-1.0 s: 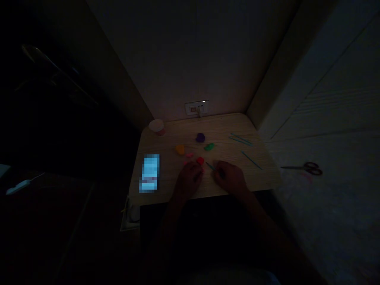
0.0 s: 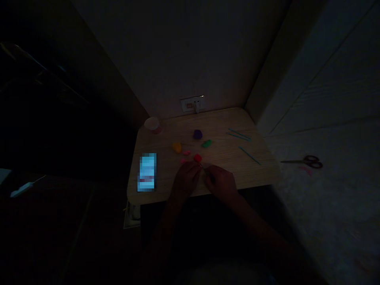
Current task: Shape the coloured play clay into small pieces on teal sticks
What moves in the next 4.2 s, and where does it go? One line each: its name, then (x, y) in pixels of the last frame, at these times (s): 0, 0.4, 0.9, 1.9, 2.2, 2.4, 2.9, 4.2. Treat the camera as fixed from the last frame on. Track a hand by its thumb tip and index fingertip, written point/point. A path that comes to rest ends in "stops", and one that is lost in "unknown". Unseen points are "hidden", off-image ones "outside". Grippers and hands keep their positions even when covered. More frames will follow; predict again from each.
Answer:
teal plastic clay knife: (205, 170) (206, 170) (212, 166) (206, 162) (206, 161) (211, 157) (213, 163) (207, 169)
right hand: (208, 175)/(206, 175) (208, 174)/(204, 172) (217, 164)/(212, 165) (207, 163)/(205, 166) (208, 162)/(207, 165) (212, 159)/(210, 159) (215, 164)/(215, 166) (209, 173)/(208, 174)

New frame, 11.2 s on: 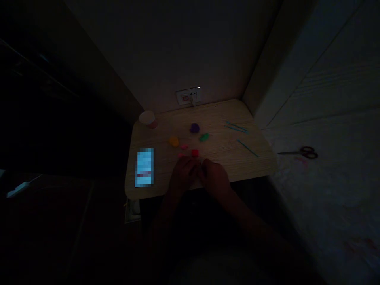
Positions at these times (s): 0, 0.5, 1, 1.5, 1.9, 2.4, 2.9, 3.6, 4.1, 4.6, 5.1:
right hand: (201, 168)/(202, 169) (200, 168)/(201, 170) (201, 167)/(201, 168) (199, 166)/(201, 169) (199, 167)/(201, 168) (210, 163)/(209, 164) (205, 158)/(205, 164) (207, 158)/(208, 165) (205, 160)/(208, 166) (200, 161)/(202, 165) (201, 158)/(204, 163)

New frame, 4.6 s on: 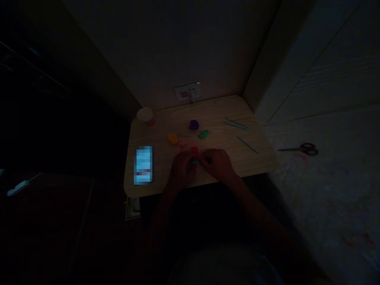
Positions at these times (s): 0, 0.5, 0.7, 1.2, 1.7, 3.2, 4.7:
left hand: (195, 165)/(198, 158) (195, 163)/(198, 156) (195, 164)/(198, 157) (194, 165)/(197, 157) (196, 162)/(199, 157) (196, 165)/(195, 157) (193, 167)/(194, 165)
right hand: (199, 158)/(202, 163) (200, 155)/(203, 161) (199, 157)/(202, 161) (198, 157)/(200, 161) (205, 153)/(208, 161) (207, 156)/(206, 158) (201, 173)/(203, 176)

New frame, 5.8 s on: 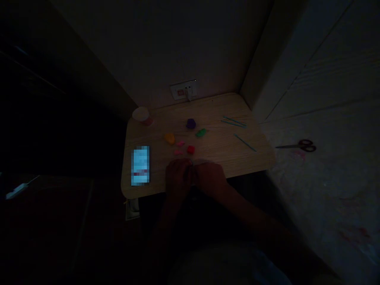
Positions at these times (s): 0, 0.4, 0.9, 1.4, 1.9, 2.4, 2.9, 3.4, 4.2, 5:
teal plastic clay knife: (196, 169) (199, 166) (197, 163) (197, 160) (196, 160) (197, 162) (196, 161) (196, 159) (202, 153) (199, 157)
left hand: (189, 167)/(192, 164) (189, 167)/(191, 165) (189, 167)/(183, 159) (186, 167)/(188, 163) (185, 167)/(189, 164) (185, 168)/(189, 165) (184, 168)/(187, 164) (185, 167)/(188, 164) (189, 164)/(190, 160) (190, 164)/(189, 161)
right hand: (193, 171)/(198, 176) (197, 169)/(202, 173) (201, 162)/(201, 167) (195, 156)/(199, 159) (195, 155)/(198, 158) (195, 157)/(198, 160) (196, 156)/(198, 159) (196, 155)/(198, 158) (204, 146)/(207, 159) (202, 150)/(204, 160)

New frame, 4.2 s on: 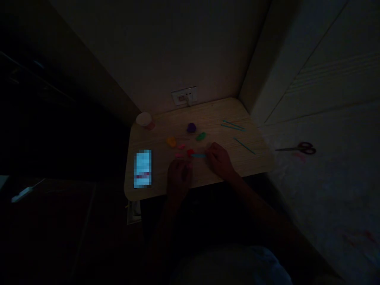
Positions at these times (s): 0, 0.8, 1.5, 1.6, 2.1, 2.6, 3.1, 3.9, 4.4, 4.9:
teal plastic clay knife: (202, 156) (200, 160) (197, 164) (196, 165) (198, 163) (200, 158) (197, 169) (199, 166) (197, 165) (199, 162)
left hand: (190, 167)/(191, 163) (191, 167)/(190, 164) (188, 169)/(187, 166) (188, 169)/(187, 166) (187, 168)/(186, 164) (189, 168)/(186, 162) (189, 167)/(189, 165) (183, 177)/(191, 164) (185, 175)/(191, 164) (190, 167)/(193, 163)
right hand: (205, 149)/(208, 162) (203, 153)/(205, 163) (194, 161)/(199, 163) (194, 161)/(199, 162) (195, 158)/(199, 161) (203, 154)/(204, 161) (200, 170)/(202, 175) (204, 169)/(202, 171) (200, 167)/(201, 170) (201, 163)/(200, 167)

